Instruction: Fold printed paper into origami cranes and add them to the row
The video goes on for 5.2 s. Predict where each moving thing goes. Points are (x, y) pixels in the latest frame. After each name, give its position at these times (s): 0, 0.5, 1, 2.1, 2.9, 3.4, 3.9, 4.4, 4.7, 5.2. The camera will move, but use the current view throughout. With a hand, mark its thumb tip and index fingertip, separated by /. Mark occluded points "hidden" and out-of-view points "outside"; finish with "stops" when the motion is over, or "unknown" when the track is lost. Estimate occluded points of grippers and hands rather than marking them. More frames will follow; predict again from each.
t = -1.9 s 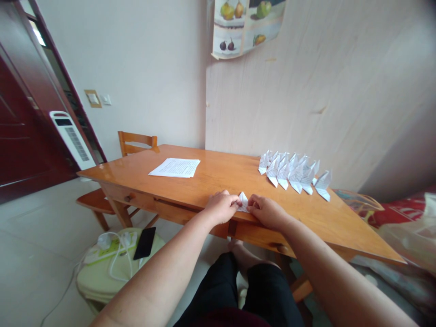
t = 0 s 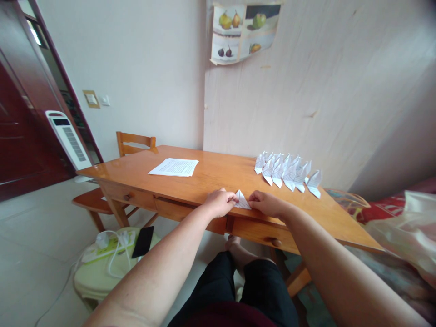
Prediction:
left hand: (235, 203)/(237, 202) (242, 205)/(236, 203) (232, 206)/(238, 203) (239, 208)/(239, 205) (230, 208)/(239, 204) (226, 208)/(239, 204) (233, 208)/(235, 203) (234, 201)/(232, 190) (242, 208)/(236, 187) (235, 211)/(246, 192)
right hand: (253, 207)/(250, 205) (250, 209)/(250, 206) (250, 208)/(250, 205) (243, 205)/(245, 202) unknown

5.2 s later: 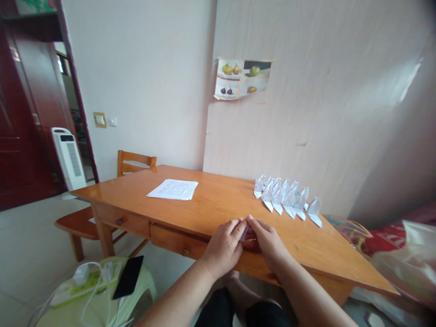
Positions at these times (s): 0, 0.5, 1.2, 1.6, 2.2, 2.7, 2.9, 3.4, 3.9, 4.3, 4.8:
left hand: (238, 243)/(249, 221) (238, 247)/(248, 235) (242, 248)/(243, 243) (242, 238)/(240, 241) (240, 232)/(240, 233) (240, 233)/(241, 232) (239, 234)/(242, 233) (242, 250)/(249, 241) (245, 251)/(248, 245) stops
right hand: (249, 217)/(244, 227) (255, 230)/(254, 226) (252, 253)/(251, 247) (254, 242)/(254, 248) (253, 236)/(256, 241) (253, 235)/(256, 241) (252, 235)/(256, 241) (253, 235)/(255, 240) (253, 236)/(256, 238) (253, 239)/(257, 242) (251, 241)/(251, 238)

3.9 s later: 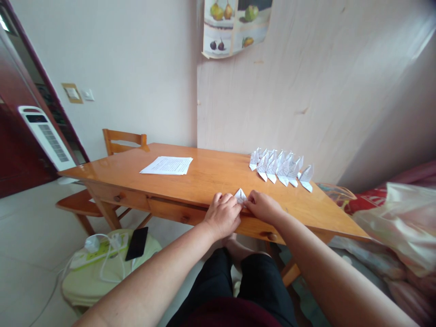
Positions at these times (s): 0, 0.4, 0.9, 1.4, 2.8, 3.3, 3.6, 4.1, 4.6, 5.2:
left hand: (239, 215)/(242, 210) (239, 215)/(241, 211) (239, 214)/(241, 212) (238, 214)/(243, 210) (227, 212)/(236, 199) (227, 211)/(234, 198) (224, 210)/(230, 196) (221, 208)/(225, 193) (223, 210)/(228, 195) (227, 215)/(237, 201)
right hand: (246, 203)/(250, 204) (246, 205)/(250, 207) (244, 207)/(245, 204) (247, 207)/(246, 204) (241, 208)/(243, 206) (234, 203)/(245, 210) (233, 204)/(244, 209) (233, 205)/(245, 211) (232, 205)/(243, 210) (242, 208)/(246, 207)

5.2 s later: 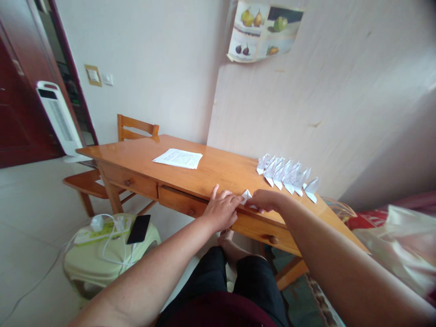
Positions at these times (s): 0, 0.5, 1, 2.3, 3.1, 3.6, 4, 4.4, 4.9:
folded printed paper: (246, 196) (246, 197) (247, 198) (243, 195) (234, 206) (235, 205) (237, 198) (238, 199) (248, 184)
left hand: (234, 212)/(245, 200) (238, 214)/(249, 205) (237, 214)/(249, 205) (235, 196)/(236, 198) (229, 196)/(225, 206) (229, 200)/(230, 205) (230, 202)/(231, 201) (233, 203)/(233, 200) (244, 189)/(242, 189)

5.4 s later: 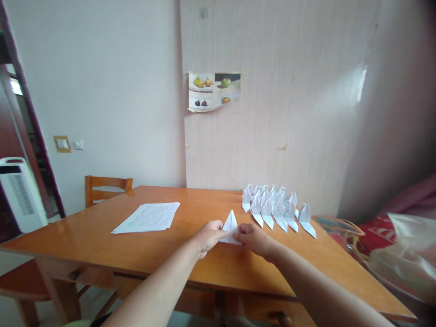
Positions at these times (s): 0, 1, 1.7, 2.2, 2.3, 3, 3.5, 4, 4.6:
folded printed paper: (231, 229) (233, 215) (235, 220) (235, 220) (236, 224) (233, 235) (237, 236) stops
left hand: (229, 236)/(228, 233) (231, 218)/(232, 218) (232, 218)/(230, 223) (232, 217)/(231, 222) (233, 219)/(233, 223) (227, 225)/(226, 224) (229, 238)/(232, 232) (227, 238)/(228, 234) (233, 230)/(226, 238)
right hand: (235, 238)/(239, 241) (239, 220)/(241, 227) (238, 218)/(242, 228) (241, 216)/(245, 225) (243, 215)/(244, 221) (242, 234)/(243, 234) (241, 238)/(244, 234) (247, 232)/(242, 222) (251, 232)/(240, 227)

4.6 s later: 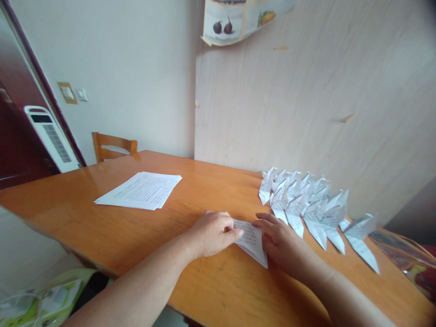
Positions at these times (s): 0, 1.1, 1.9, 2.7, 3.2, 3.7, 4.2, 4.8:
folded printed paper: (251, 241) (246, 246) (243, 250) (239, 242) (239, 241) (240, 239) (242, 240) (241, 243)
left hand: (241, 232)/(230, 240) (232, 240)/(239, 229) (226, 237)/(235, 237) (224, 229)/(231, 229) (220, 215)/(224, 220) (225, 228)/(229, 231) (229, 230)/(229, 229) (230, 232)/(227, 230)
right hand: (267, 235)/(252, 224) (260, 233)/(264, 243) (262, 244)/(249, 244) (251, 230)/(259, 243) stops

